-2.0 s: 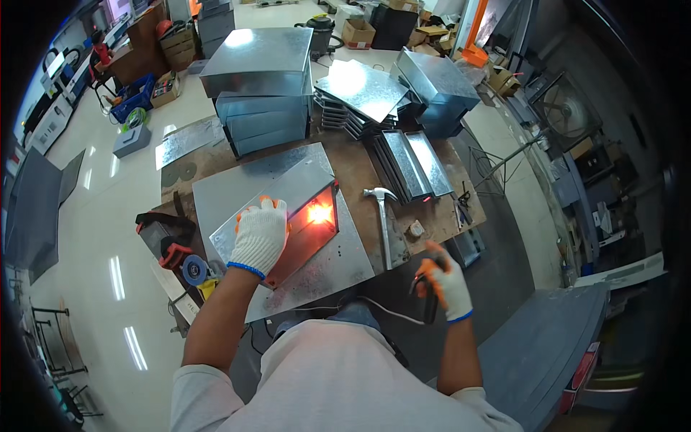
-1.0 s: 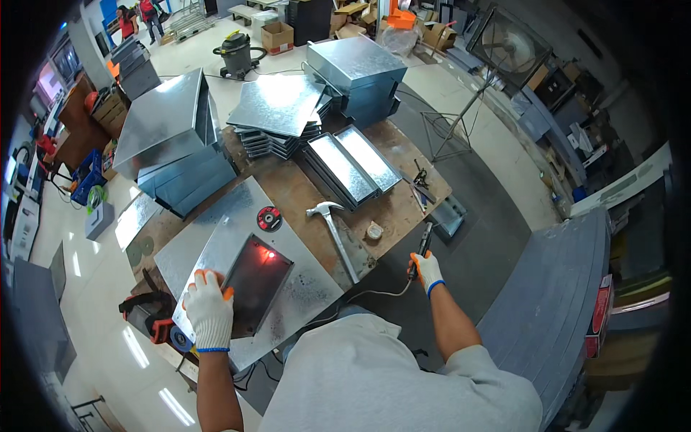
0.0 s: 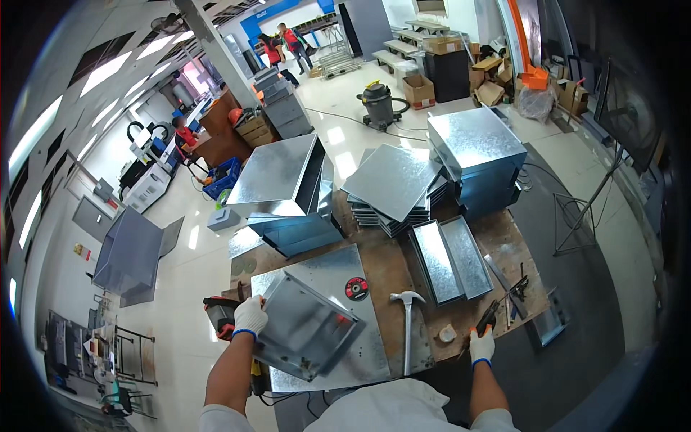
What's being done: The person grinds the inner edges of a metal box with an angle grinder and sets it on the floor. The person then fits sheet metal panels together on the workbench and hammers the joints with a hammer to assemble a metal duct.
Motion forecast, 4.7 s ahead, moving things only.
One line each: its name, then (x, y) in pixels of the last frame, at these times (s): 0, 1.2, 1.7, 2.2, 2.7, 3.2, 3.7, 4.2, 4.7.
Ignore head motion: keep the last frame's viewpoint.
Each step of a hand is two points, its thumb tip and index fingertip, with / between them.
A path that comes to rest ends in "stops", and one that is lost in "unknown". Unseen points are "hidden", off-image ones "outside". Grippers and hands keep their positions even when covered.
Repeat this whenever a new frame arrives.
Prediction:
open galvanized metal box: (306, 326) (325, 345) (327, 344) (328, 349) (325, 349) stops
silver claw hammer: (408, 327) (408, 327) (408, 327) (411, 323) (343, 353) (282, 334) stops
left hand: (261, 308)/(261, 303) (292, 356)/(287, 357) (302, 368)/(299, 365) (296, 368)/(292, 369) (297, 356)/(292, 354) stops
right hand: (475, 331)/(488, 325) (480, 356)/(482, 357) (420, 366)/(433, 360) (415, 347)/(426, 342) (359, 376)/(367, 359) (305, 348)/(300, 332) stops

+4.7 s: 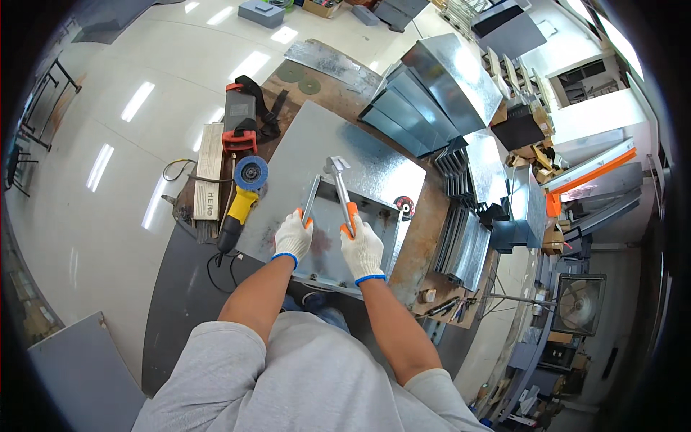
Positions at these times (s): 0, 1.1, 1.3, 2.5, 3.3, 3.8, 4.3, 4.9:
open galvanized metal box: (339, 235) (346, 237) (348, 237) (346, 239) (349, 219) stops
silver claw hammer: (344, 198) (409, 229) (410, 231) (425, 259) (388, 313) (389, 308) (386, 303) (325, 277)
left hand: (308, 224)/(297, 215) (305, 221)/(296, 212) (307, 223)/(297, 214) (306, 221)/(294, 211) (313, 196)/(305, 189) (314, 195)/(305, 189) (312, 200)/(308, 201) (316, 209)/(306, 214)
right hand: (345, 232)/(350, 216) (406, 261)/(414, 246) (407, 263)/(416, 248) (413, 282)/(424, 271) (387, 335)/(383, 332) (389, 330)/(386, 327) (387, 325)/(380, 322) (343, 302)/(338, 298)

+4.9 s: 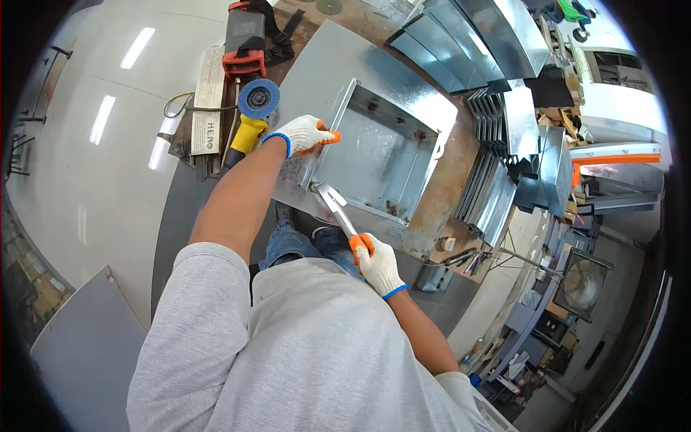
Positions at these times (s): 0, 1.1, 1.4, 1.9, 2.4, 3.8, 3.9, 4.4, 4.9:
silver claw hammer: (343, 219) (373, 229) (407, 263) (434, 266) (428, 216) stops
yellow angle grinder: (247, 133) (247, 133) (247, 133) (247, 133) (247, 133) (241, 151) (253, 159) (422, 208) (433, 205)
left hand: (337, 140)/(325, 145) (334, 141)/(325, 142) (314, 190)/(310, 170) (272, 213)/(272, 209) (295, 205)/(293, 189) (247, 182)/(228, 170) (260, 194)/(245, 179) (397, 249)/(375, 219) (404, 240)/(397, 211)
right hand: (361, 248)/(356, 243) (381, 254)/(374, 250) (406, 282)/(393, 285) (430, 282)/(424, 280) (421, 237)/(431, 231) (404, 202)/(404, 189) (395, 196)/(390, 181) (435, 202)/(407, 190) (457, 200)/(434, 188)

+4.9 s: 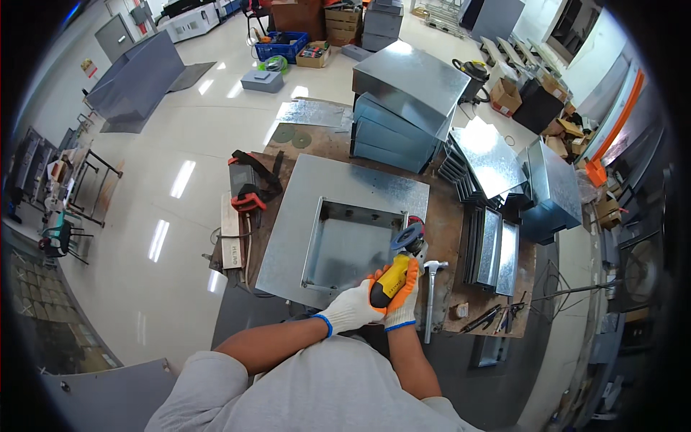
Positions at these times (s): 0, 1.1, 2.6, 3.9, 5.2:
yellow angle grinder: (393, 275) (345, 222) (326, 226) (344, 224) (340, 224)
left hand: (380, 311)/(371, 289) (348, 249)/(359, 249) (334, 253)/(342, 257) (349, 256)/(358, 257) (345, 253)/(356, 253)
right hand: (419, 264)/(397, 261) (336, 219)/(344, 224) (321, 230)/(332, 235) (338, 225)/(347, 230) (331, 223)/(344, 228)

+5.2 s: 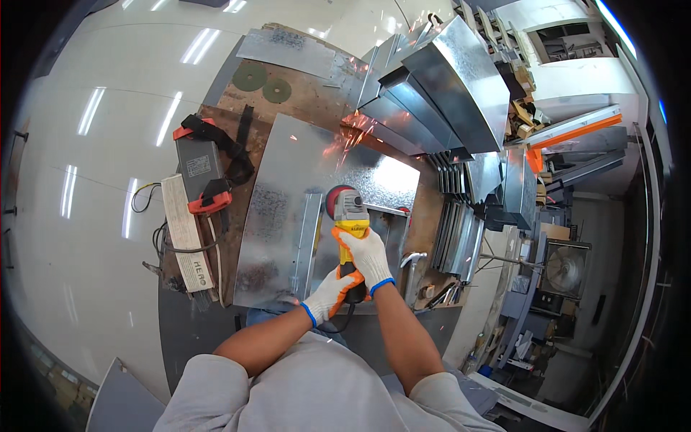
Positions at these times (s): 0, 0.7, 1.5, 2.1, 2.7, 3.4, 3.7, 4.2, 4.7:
yellow angle grinder: (351, 237) (349, 232) (380, 246) (416, 251) (419, 256) (421, 250) (424, 251) (426, 248) (430, 246)
left hand: (359, 274)/(362, 265) (362, 269)/(364, 261) (383, 282)/(384, 276) (422, 284)/(419, 281) (430, 284)/(425, 281) (434, 281)/(433, 278) (436, 279)/(434, 276) (438, 276)/(435, 273) (437, 274)/(434, 271)
right hand: (337, 233)/(345, 232) (341, 228)/(347, 228) (372, 242)/(372, 241) (411, 251)/(410, 250) (413, 251)/(408, 252) (415, 250)/(414, 250) (417, 248)/(416, 247) (421, 243)/(417, 248) (421, 241)/(418, 240)

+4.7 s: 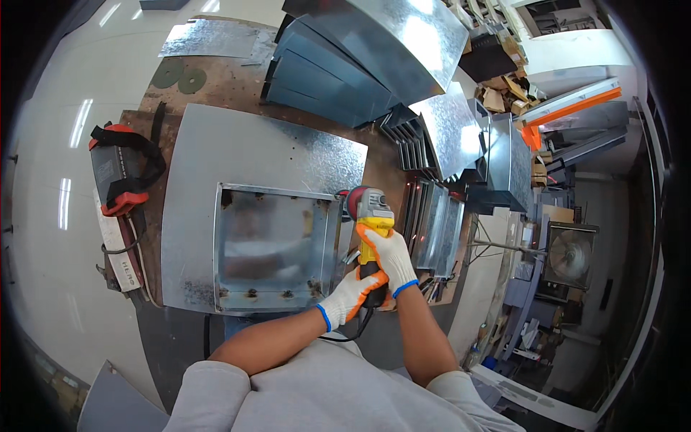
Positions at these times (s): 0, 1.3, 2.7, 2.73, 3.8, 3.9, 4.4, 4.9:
yellow angle grinder: (373, 237) (311, 232) (311, 226) (312, 226) (303, 232) (306, 227) (310, 230) (311, 232)
left hand: (381, 274)/(383, 268) (311, 277)/(309, 267) (311, 274)/(304, 261) (311, 274)/(304, 262) (302, 279)/(300, 268) (306, 274)/(304, 264) stops
right hand: (358, 231)/(359, 229) (306, 229)/(309, 227) (305, 227)/(307, 224) (305, 227)/(307, 224) (300, 237)/(303, 234) (303, 231)/(308, 229) (309, 233)/(308, 228) (313, 234)/(309, 229)

